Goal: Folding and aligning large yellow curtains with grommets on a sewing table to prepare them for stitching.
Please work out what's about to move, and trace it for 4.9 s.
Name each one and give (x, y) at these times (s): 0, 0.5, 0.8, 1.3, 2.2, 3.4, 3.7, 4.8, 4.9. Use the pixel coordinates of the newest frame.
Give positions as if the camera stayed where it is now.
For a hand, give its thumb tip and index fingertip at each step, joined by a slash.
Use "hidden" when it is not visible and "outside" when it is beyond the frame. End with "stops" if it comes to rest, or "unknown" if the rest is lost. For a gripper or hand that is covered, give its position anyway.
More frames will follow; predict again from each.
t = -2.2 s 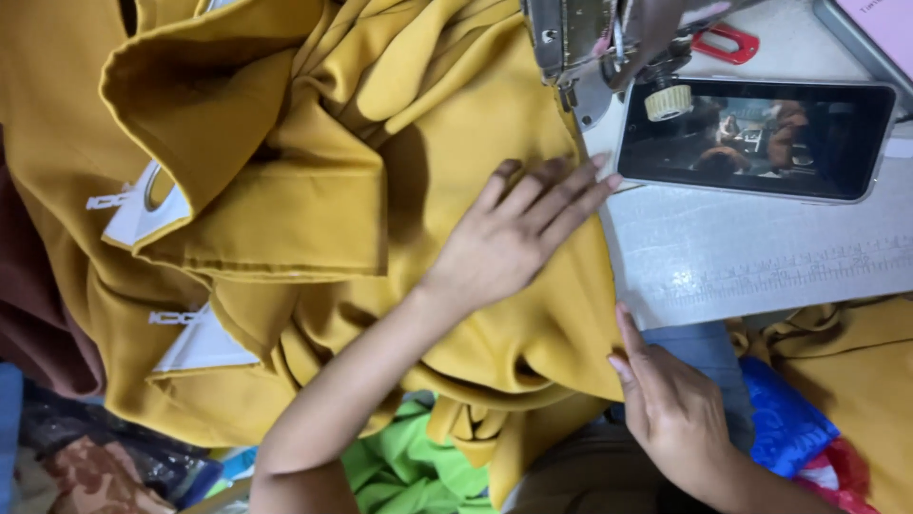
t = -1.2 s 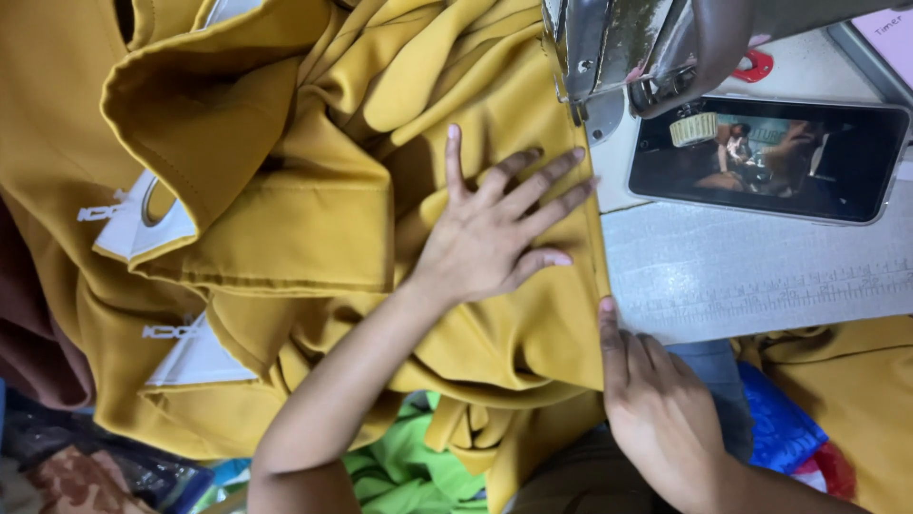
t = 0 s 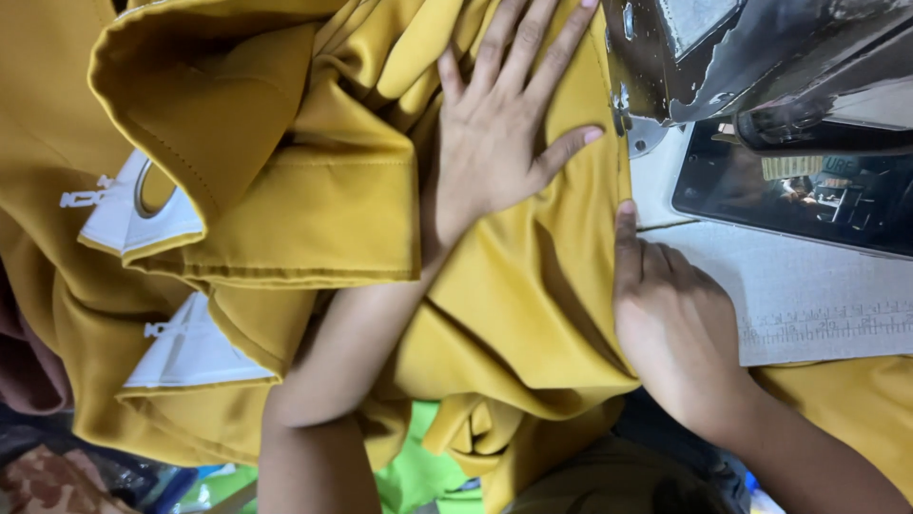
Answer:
yellow curtain with grommets: (392, 207) (377, 241) (382, 246) (381, 247) (388, 241) (390, 229) stops
left hand: (608, 129)/(579, 9) (565, 104)/(538, 39) (507, 335)/(457, 247) (497, 251)/(495, 239) (622, 278)/(650, 225) (606, 225)/(608, 166) (593, 157)/(595, 73) (563, 61)/(562, 12) (558, 93)/(580, 50)
right hand: (652, 281)/(629, 207) (635, 241)/(621, 173) (640, 356)/(650, 334) (639, 409)/(647, 385) (644, 413)/(657, 370) (663, 378)/(640, 312) (659, 362)/(633, 291) (655, 297)/(626, 223) (653, 295)/(626, 223)

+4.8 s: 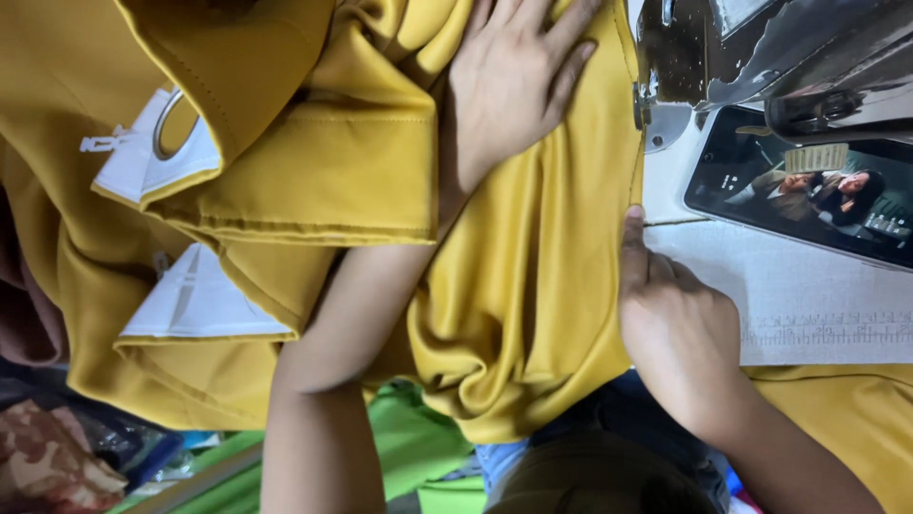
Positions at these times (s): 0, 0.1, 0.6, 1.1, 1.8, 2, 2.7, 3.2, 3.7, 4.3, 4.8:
yellow curtain with grommets: (399, 193) (397, 199) (392, 205) (393, 203) (400, 197) (396, 195) (370, 235) (385, 246) (452, 266) (392, 254) (394, 215)
left hand: (593, 42)/outside (585, 74)/(612, 32) (600, 187)/(649, 152) (609, 187)/(646, 150) (600, 155)/(623, 123) (606, 126)/(610, 36) (558, 123)/(549, 72) (469, 310)/(416, 237) unknown
right hand: (658, 289)/(637, 213) (657, 287)/(637, 213) (651, 277)/(637, 210) (653, 288)/(637, 214) (656, 260)/(636, 183) (658, 230)/(644, 161) (581, 364)/(650, 285) (502, 426)/(494, 376) (716, 512)/(684, 492) (643, 298)/(685, 271) (647, 339)/(690, 257)

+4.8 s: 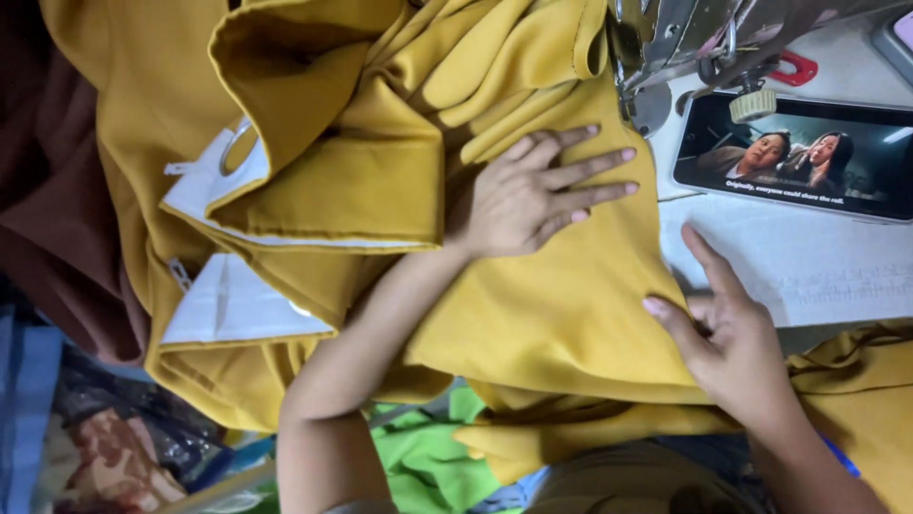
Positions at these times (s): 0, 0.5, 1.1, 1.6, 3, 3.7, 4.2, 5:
yellow curtain with grommets: (414, 214) (417, 206) (416, 206) (421, 206) (416, 197) (414, 189) (417, 184) (399, 218)
left hand: (585, 218)/(633, 184) (584, 171)/(650, 151) (611, 199)/(634, 191) (609, 169)/(635, 167) (594, 175)/(620, 128) (585, 111)/(595, 42) (579, 75)/(589, 4) (534, 296)/(498, 218)
right hand: (649, 310)/(681, 232) (656, 329)/(679, 276) (650, 329)/(663, 285) (655, 328)/(662, 287) (642, 303)/(637, 247) (657, 266)/(634, 197) (651, 229)/(630, 160) (650, 249)/(684, 186)

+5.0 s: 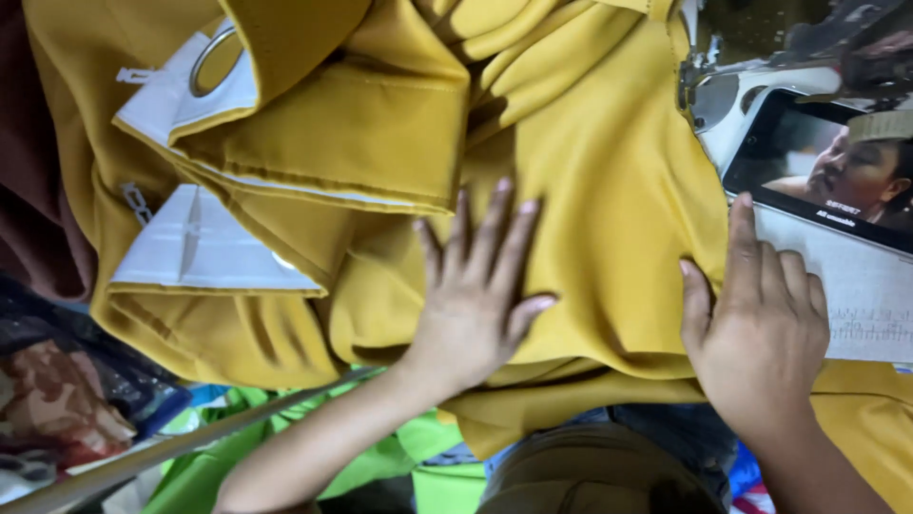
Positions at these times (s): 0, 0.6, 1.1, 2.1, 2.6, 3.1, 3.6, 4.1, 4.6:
yellow curtain with grommets: (414, 186) (430, 176) (433, 181) (430, 205) (421, 218) (432, 213) (415, 200) (407, 190) (421, 201)
left hand: (558, 298)/(531, 205) (627, 223)/(680, 181) (662, 217)/(725, 184) (701, 222)/(702, 218) (613, 196)/(589, 197) unknown
right hand: (689, 262)/(745, 199) (657, 334)/(729, 262) (696, 353)/(728, 308) (695, 349)/(739, 294) unknown

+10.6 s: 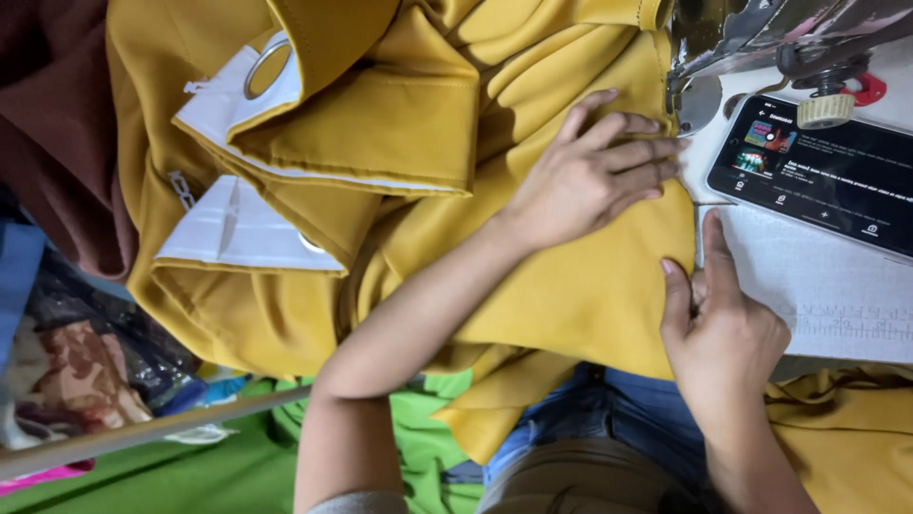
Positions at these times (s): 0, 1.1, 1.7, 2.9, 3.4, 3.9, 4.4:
left hand: (669, 195)/(684, 166) (629, 230)/(668, 166) (628, 172)/(649, 85) (626, 149)/(635, 127) (629, 286)/(658, 218) (652, 222)/(692, 172) (633, 233)/(674, 180)
right hand: (671, 264)/(717, 219) (651, 263)/(662, 229) (672, 237)/(662, 181) (674, 267)/(708, 209) (675, 276)/(694, 245) (686, 281)/(682, 243) (678, 284)/(673, 241)

